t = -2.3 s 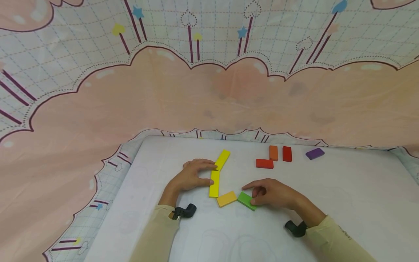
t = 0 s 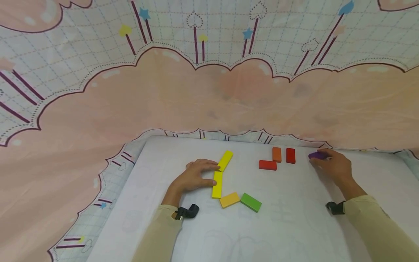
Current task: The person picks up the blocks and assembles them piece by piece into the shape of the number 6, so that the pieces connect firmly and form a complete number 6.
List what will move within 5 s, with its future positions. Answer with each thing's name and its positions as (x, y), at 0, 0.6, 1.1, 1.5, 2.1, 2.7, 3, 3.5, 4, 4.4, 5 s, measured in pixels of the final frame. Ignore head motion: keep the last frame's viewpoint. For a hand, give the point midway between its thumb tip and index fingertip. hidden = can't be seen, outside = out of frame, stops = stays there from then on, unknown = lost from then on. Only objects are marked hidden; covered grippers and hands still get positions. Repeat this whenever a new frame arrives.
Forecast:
purple block: (318, 155) (309, 163) (301, 179) (294, 190) (280, 207) (271, 217) (269, 219) stops
right hand: (311, 155) (303, 162) (295, 174) (287, 183) (272, 200) (264, 210) (262, 213) (265, 215) (265, 220) stops

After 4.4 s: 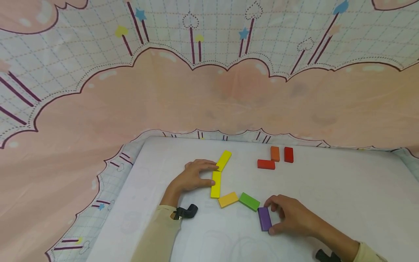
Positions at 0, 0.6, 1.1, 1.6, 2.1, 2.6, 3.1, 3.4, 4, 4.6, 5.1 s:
red block: (266, 164) (266, 164) (266, 164) (266, 164) (266, 164) (266, 164) (266, 164) (266, 164) (266, 164) (266, 173) (265, 177)
right hand: (262, 220) (262, 219) (262, 218) (261, 216) (261, 217) (261, 215) (265, 193) (267, 175) (264, 167) (265, 175) (262, 181)

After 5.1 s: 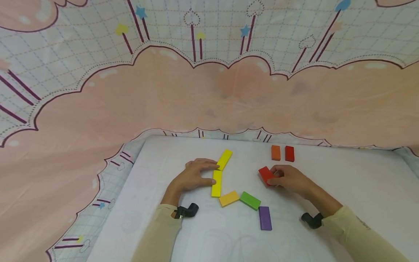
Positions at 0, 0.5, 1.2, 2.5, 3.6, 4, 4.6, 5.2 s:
red block: (266, 176) (265, 185) (262, 192) (259, 218) (260, 235) (259, 239) stops
right hand: (263, 180) (259, 181) (253, 185) (253, 216) (254, 236) (255, 241) stops

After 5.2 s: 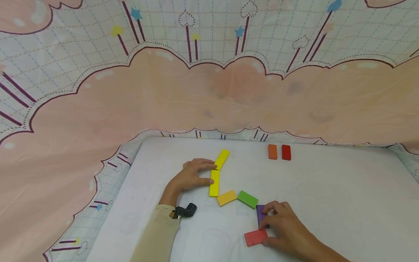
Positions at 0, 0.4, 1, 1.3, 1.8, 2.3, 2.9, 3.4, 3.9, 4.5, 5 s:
red block: (286, 152) (286, 152) (286, 152) (286, 152) (286, 152) (286, 152) (286, 152) (290, 154) (294, 157) (284, 167) (273, 179)
right hand: (255, 238) (255, 238) (255, 235) (262, 209) (278, 169) (283, 149) (281, 150) (285, 151) (289, 153) (277, 163) (266, 175)

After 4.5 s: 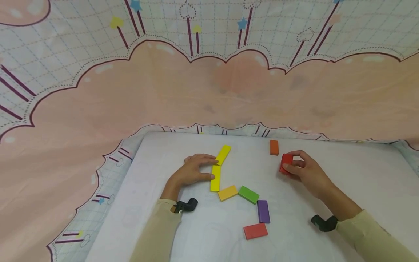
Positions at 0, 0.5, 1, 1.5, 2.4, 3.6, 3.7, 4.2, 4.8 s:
red block: (286, 164) (275, 176) (264, 185) (254, 192) (238, 203) (229, 225) (229, 225) (230, 226) (232, 227)
right hand: (279, 159) (268, 171) (257, 180) (248, 187) (231, 198) (223, 220) stops

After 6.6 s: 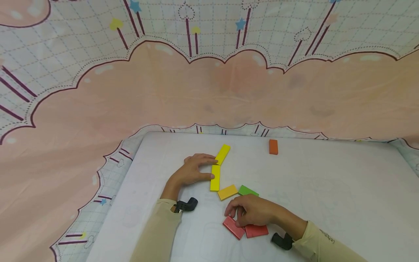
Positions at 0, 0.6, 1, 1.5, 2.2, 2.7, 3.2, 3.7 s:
right hand: (226, 221) (226, 221) (231, 199) (257, 155) (270, 143) (270, 145) (272, 146) (268, 151)

